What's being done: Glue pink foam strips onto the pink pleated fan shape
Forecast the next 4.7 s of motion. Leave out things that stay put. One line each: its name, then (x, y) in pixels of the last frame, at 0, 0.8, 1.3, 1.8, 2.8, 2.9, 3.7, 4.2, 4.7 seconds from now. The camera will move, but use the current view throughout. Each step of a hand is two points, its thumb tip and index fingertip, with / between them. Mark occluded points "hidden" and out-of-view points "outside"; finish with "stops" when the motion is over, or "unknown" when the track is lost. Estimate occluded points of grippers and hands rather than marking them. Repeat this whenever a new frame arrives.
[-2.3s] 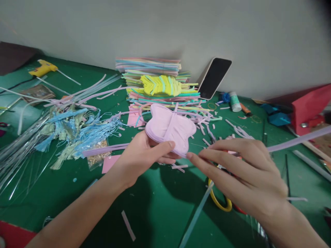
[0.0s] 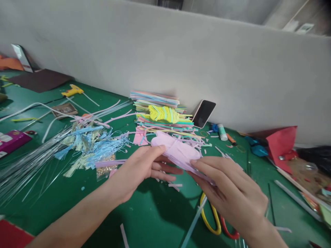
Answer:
pink pleated fan shape: (177, 152) (185, 180) (193, 187) (193, 187) (198, 188) (199, 187) (195, 187) (199, 187) (194, 186)
long pink fuzzy strip: (209, 180) (229, 220) (223, 221) (278, 185) (285, 184) (286, 184) stops
left hand: (169, 145)/(181, 158) (174, 187)/(177, 181) (185, 197)/(190, 194) (195, 212)/(195, 194) (196, 200)/(197, 191) (197, 200)/(198, 195) (190, 201)/(208, 192) (193, 199)/(198, 197) (198, 220)/(195, 186)
right hand: (197, 169)/(192, 165) (209, 228)/(211, 193) (234, 223)/(232, 230) (235, 218)/(234, 228) (237, 206)/(234, 215) stops

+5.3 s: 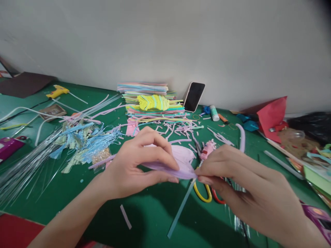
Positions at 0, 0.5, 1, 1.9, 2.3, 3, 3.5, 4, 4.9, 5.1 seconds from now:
pink pleated fan shape: (174, 160) (164, 160) (162, 160) (163, 155) (165, 154) (144, 144) (128, 136) (128, 136) (129, 143) (134, 142)
long pink fuzzy strip: (243, 143) (226, 134) (220, 130) (214, 129) (201, 159) (184, 118) hidden hidden hidden (147, 128)
left hand: (179, 180)/(178, 172) (171, 179)/(172, 160) (172, 188)/(175, 159) (173, 177)/(180, 125) (172, 176)/(177, 119) (139, 154)/(142, 113) (125, 142)/(119, 106) (122, 142)/(116, 106) (111, 149)/(104, 118) (97, 114)/(92, 108)
right hand: (206, 173)/(202, 180) (201, 165)/(189, 175) (200, 160)/(185, 173) (195, 161)/(185, 172) (190, 168)/(184, 161) (168, 149)/(159, 155) (155, 135)/(136, 144) (143, 139)/(141, 142) (151, 151)/(139, 151) (159, 145)/(153, 144)

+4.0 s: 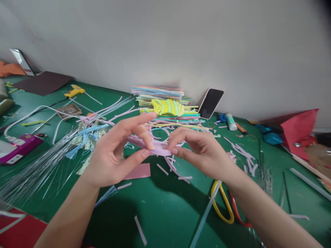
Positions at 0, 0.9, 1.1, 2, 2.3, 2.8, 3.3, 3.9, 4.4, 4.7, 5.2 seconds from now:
pink pleated fan shape: (158, 147) (155, 153) (160, 152) (202, 158) (210, 165) (213, 160) (231, 171) (243, 177) (210, 168) (189, 170) (204, 214)
long pink fuzzy strip: hidden hidden (175, 138) hidden hidden hidden hidden hidden (228, 139) (220, 154) (158, 231)
left hand: (151, 153)/(154, 116) (144, 161)/(142, 129) (126, 120)/(120, 113) (145, 121)/(140, 126) (174, 118)/(170, 144) (206, 121)/(190, 128) (271, 167)/(247, 160) (273, 191)/(280, 134) (182, 160)/(164, 133) (187, 185)/(186, 147) (183, 175)/(183, 176)
right hand: (171, 150)/(169, 153) (178, 164)/(170, 164) (189, 158)/(184, 157) (248, 163)/(247, 159) (260, 168)/(255, 165) (253, 165)/(250, 161) (258, 177)/(267, 176) (273, 180)/(297, 187) (244, 190)/(263, 202) (208, 222)/(188, 204) (266, 197)/(255, 162)

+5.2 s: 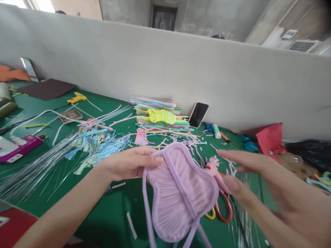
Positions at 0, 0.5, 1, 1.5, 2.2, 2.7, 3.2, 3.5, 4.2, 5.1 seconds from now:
pink pleated fan shape: (180, 191) (189, 187) (190, 186) (190, 186) (194, 193) (182, 187) (186, 186) (189, 187) (189, 186) (192, 188)
long pink fuzzy strip: (146, 203) (150, 188) (155, 185) (153, 182) (151, 175) (126, 189) (149, 203) (153, 205) (153, 203) (150, 209)
left hand: (166, 164)/(168, 168) (186, 154)/(183, 160) (188, 159)/(186, 161) (192, 158)/(189, 161) (156, 126)/(149, 143) (167, 160)/(161, 166) (174, 165)/(162, 183) (176, 165)/(162, 181) (176, 163)/(162, 178) (178, 165)/(163, 178)
right hand: (218, 176)/(215, 155) (191, 170)/(191, 173) (192, 171)/(190, 172) (193, 161)/(195, 172) (200, 156)/(194, 155) (188, 161)/(188, 156) (192, 159)/(192, 163) (194, 159)/(195, 165) (209, 149)/(205, 159) (192, 160)/(193, 162)

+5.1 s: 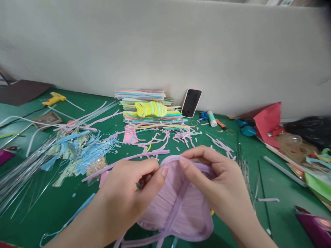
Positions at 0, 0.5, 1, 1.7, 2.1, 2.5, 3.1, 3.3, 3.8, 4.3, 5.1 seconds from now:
pink pleated fan shape: (178, 200) (178, 198) (176, 198) (179, 201) (175, 190) (173, 193) (166, 183) (166, 184) (166, 187) (158, 167) (152, 185)
long pink fuzzy strip: (119, 241) (132, 229) (132, 228) (130, 234) (122, 200) (158, 207) (159, 205) (159, 206) (158, 210) (173, 217) (186, 192)
left hand: (162, 170)/(142, 189) (163, 165)/(145, 185) (163, 165)/(145, 183) (167, 166)/(150, 187) (158, 160)/(152, 168) (166, 173)/(158, 175) (166, 167)/(158, 170) (166, 166)/(159, 170) (168, 169)/(161, 171) (158, 155)/(149, 160) (148, 170)/(152, 163)
right hand: (179, 161)/(180, 164) (196, 148)/(175, 159) (196, 147)/(193, 155) (175, 157)/(174, 163) (176, 149)/(178, 157) (174, 153)/(176, 160) (200, 135)/(196, 143) (183, 139)/(180, 146) (166, 153)/(168, 154) (148, 174)/(156, 164) (171, 185)/(160, 178)

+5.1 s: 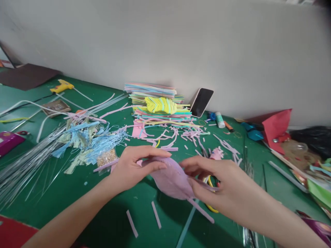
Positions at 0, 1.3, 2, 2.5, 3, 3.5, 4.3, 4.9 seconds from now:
pink pleated fan shape: (171, 178) (174, 183) (177, 198) (180, 195) (177, 199) (176, 193) (177, 190) (171, 168)
long pink fuzzy strip: (207, 187) hidden (201, 222) hidden hidden hidden hidden (233, 182)
left hand: (167, 164)/(169, 157) (163, 175)/(166, 168) (163, 169)/(169, 167) (165, 182)/(165, 171) (169, 192)/(166, 172) (165, 178)/(162, 176) (163, 181)/(160, 174) (161, 174)/(167, 168)
right hand: (189, 179)/(178, 172) (182, 178)/(168, 173) (171, 179)/(166, 172) (174, 184)/(168, 182) (176, 188)/(165, 180) (175, 184)/(172, 186) (189, 200)/(174, 189) (184, 186)/(171, 179)

